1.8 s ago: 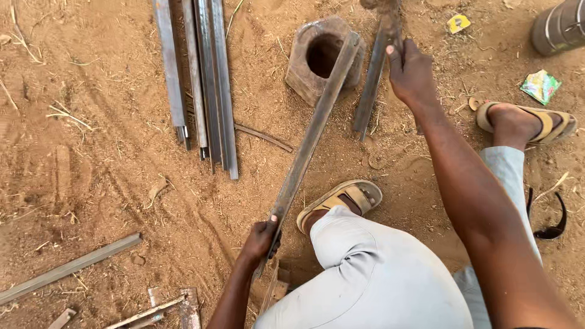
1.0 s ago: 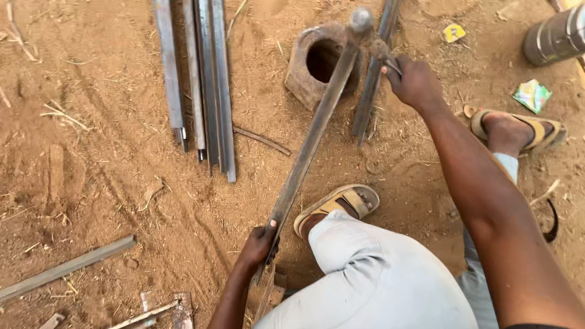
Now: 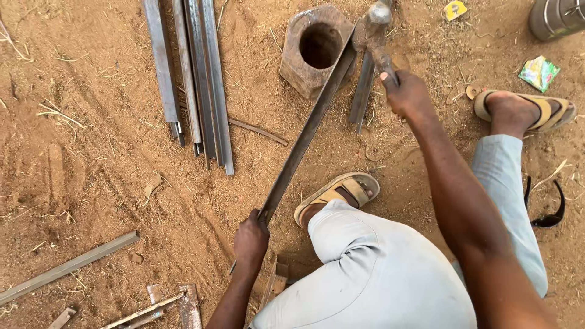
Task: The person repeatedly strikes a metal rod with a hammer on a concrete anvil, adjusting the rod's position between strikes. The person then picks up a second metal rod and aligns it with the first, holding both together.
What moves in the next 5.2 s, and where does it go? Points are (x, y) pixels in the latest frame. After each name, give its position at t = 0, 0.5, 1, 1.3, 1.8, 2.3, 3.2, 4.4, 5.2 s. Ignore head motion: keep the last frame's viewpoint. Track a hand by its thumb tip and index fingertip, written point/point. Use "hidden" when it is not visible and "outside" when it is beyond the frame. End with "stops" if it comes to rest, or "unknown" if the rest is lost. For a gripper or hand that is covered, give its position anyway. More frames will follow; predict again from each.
steel angle bar: (301, 146) (300, 143) (299, 144) (298, 145) (302, 141) (301, 142) (364, 2) (315, 54) (314, 78)
hammer: (381, 57) (386, 51) (385, 50) (390, 48) (389, 45) (389, 80) (378, 158) (376, 162) (545, 69)
left hand: (260, 215)/(258, 213) (258, 211)/(257, 212) (257, 213)/(257, 212) (260, 209)/(257, 209) (267, 207)/(266, 220) (275, 208)/(279, 218) (360, 17)/(374, 20) (296, 119)/(299, 114) (300, 145)/(305, 157)
right hand: (382, 79)/(387, 86) (387, 71)/(391, 82) (382, 72)/(386, 82) (388, 67)/(393, 82) (388, 61)/(391, 78) (390, 90)/(384, 110) (370, 165)/(374, 173) (367, 167)/(365, 172) (485, 96)/(472, 61)

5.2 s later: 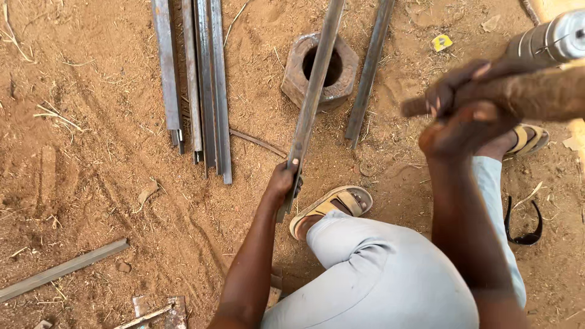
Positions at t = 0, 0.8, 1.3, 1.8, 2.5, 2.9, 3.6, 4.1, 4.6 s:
steel angle bar: (312, 96) (325, 96) (318, 100) (311, 112) (305, 116) (299, 128) (335, 45) (344, 33) (336, 39)
hammer: (521, 96) (521, 67) (394, 92) (347, 107) (357, 82) (370, 59) (347, 117) (344, 118) (344, 121)
left hand: (297, 159)/(300, 171) (307, 157)/(310, 169) (301, 159)/(304, 174) (294, 174)/(295, 189) (283, 187)/(284, 198) (277, 197)/(281, 214) (335, 67)/(342, 70) (342, 27)/(357, 31) (335, 42)/(350, 52)
right hand: (471, 116)/(459, 86) (524, 75)/(493, 46) (392, 102)/(384, 116) (351, 107)/(349, 108) (356, 88)/(354, 91) (360, 67)/(358, 70) (342, 121)/(347, 117) (339, 127)/(342, 125) (338, 130)/(338, 129)

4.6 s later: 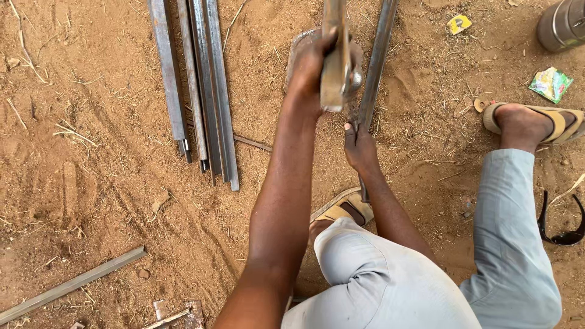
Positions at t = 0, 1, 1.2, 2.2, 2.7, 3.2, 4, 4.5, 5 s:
steel angle bar: (334, 32) (328, 76) (327, 83) (326, 45) (341, 41) (313, 87) (312, 127) (306, 141) (300, 138)
hammer: (353, 117) (419, 203) (414, 197) (410, 187) (411, 185) (409, 183) (378, 59) (540, 22) (368, 60)
right hand: (346, 127)/(347, 126) (415, 208)/(412, 218) (411, 204)/(410, 215) (405, 191)/(404, 202) (405, 193)/(404, 205) (402, 191)/(398, 200) (376, 76)/(378, 93) outside (370, 61)/(365, 82)

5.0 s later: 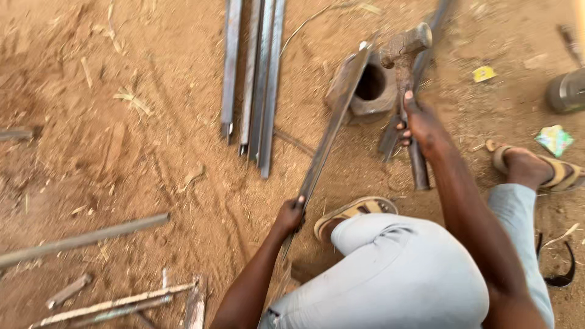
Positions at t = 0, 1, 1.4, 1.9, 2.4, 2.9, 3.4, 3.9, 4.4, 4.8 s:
steel angle bar: (327, 146) (352, 112) (391, 68) (394, 64) (351, 116) (353, 106) (325, 142) (328, 149) (332, 151) (335, 151)
hammer: (407, 87) (402, 139) (409, 191) (403, 191) (403, 189) (402, 190) (400, 187) (393, 96) (400, 102) (539, 58)
left hand: (306, 195)/(306, 210) (328, 166)/(332, 177) (385, 87)/(396, 96) (389, 70)/(398, 79) (321, 172)/(311, 168) (323, 176)/(308, 169) (295, 199)/(302, 217) (299, 202)/(301, 225) (303, 201)/(304, 224) (307, 203)/(306, 227)
right hand: (409, 88)/(399, 106) (403, 150)/(392, 163) (409, 191)/(399, 201) (400, 196)/(392, 203) (400, 192)/(393, 204) (397, 195)/(390, 202) (398, 191)/(389, 202) (389, 106)/(383, 118) (400, 104)/(392, 117) (549, 50)/(531, 30)

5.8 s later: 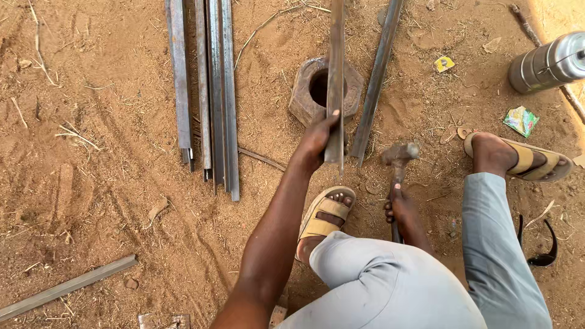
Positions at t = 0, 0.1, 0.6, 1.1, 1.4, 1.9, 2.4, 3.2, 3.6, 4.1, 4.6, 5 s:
steel angle bar: (335, 73) (340, 66) (340, 56) (299, 126) (298, 155) (298, 157) (295, 159) (311, 124) (298, 163) (293, 167) (289, 162) (286, 162)
hammer: (398, 180) (395, 182) (391, 182) (391, 167) (433, 112) (358, 48) (348, 79) (394, 182) (397, 152) (357, 92) (412, 86) (362, 100)
left hand: (337, 112)/(334, 112) (340, 95)/(345, 99) (337, 75)/(349, 83) (280, 199)/(278, 197) (280, 224)/(276, 223) (276, 226)/(275, 230) (274, 223)/(274, 228) (295, 192)/(297, 200) (269, 238)/(270, 245) (268, 240)/(268, 254) (258, 240)/(257, 249) (257, 235)/(255, 243)
right hand: (396, 186)/(388, 197) (393, 189)/(386, 199) (388, 191)/(381, 201) (389, 179)/(380, 188) (421, 136)/(407, 129) (355, 59)/(350, 73) (344, 84)/(345, 96) (389, 190)/(384, 194) (394, 171)/(384, 178) (356, 103)/(355, 109) (401, 106)/(394, 113) (360, 115)/(358, 111)

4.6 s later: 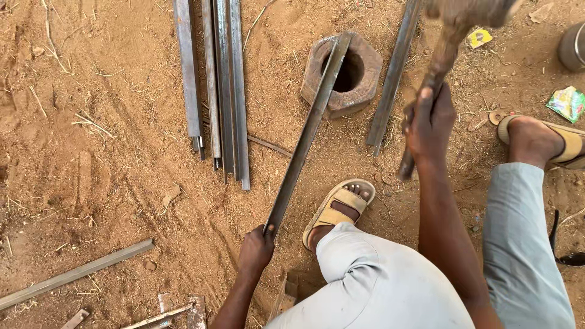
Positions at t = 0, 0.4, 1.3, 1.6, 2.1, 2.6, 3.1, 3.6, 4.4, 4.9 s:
steel angle bar: (302, 148) (299, 148) (297, 148) (310, 134) (349, 71) (360, 53) (330, 85) (318, 107) (311, 135) (312, 130)
hammer: (439, 66) (382, 81) (376, 66) (415, 146) (407, 169) (405, 169) (404, 168) (404, 173) (362, 72) (511, 52)
left hand: (270, 226)/(269, 235) (269, 221)/(267, 228) (270, 220)/(265, 229) (285, 210)/(286, 215) (349, 107)/(364, 115) (360, 63)/(376, 73) (314, 147)/(323, 160) (311, 161)/(315, 175) (292, 201)/(293, 219) (293, 189)/(294, 208)
right hand: (424, 89)/(416, 97) (378, 98)/(377, 93) (376, 90)/(379, 96) (410, 160)/(408, 168) (399, 179)/(407, 183) (397, 180)/(401, 186) (394, 181)/(400, 184) (396, 181)/(394, 194) (360, 87)/(362, 102) (494, 59)/(469, 64)

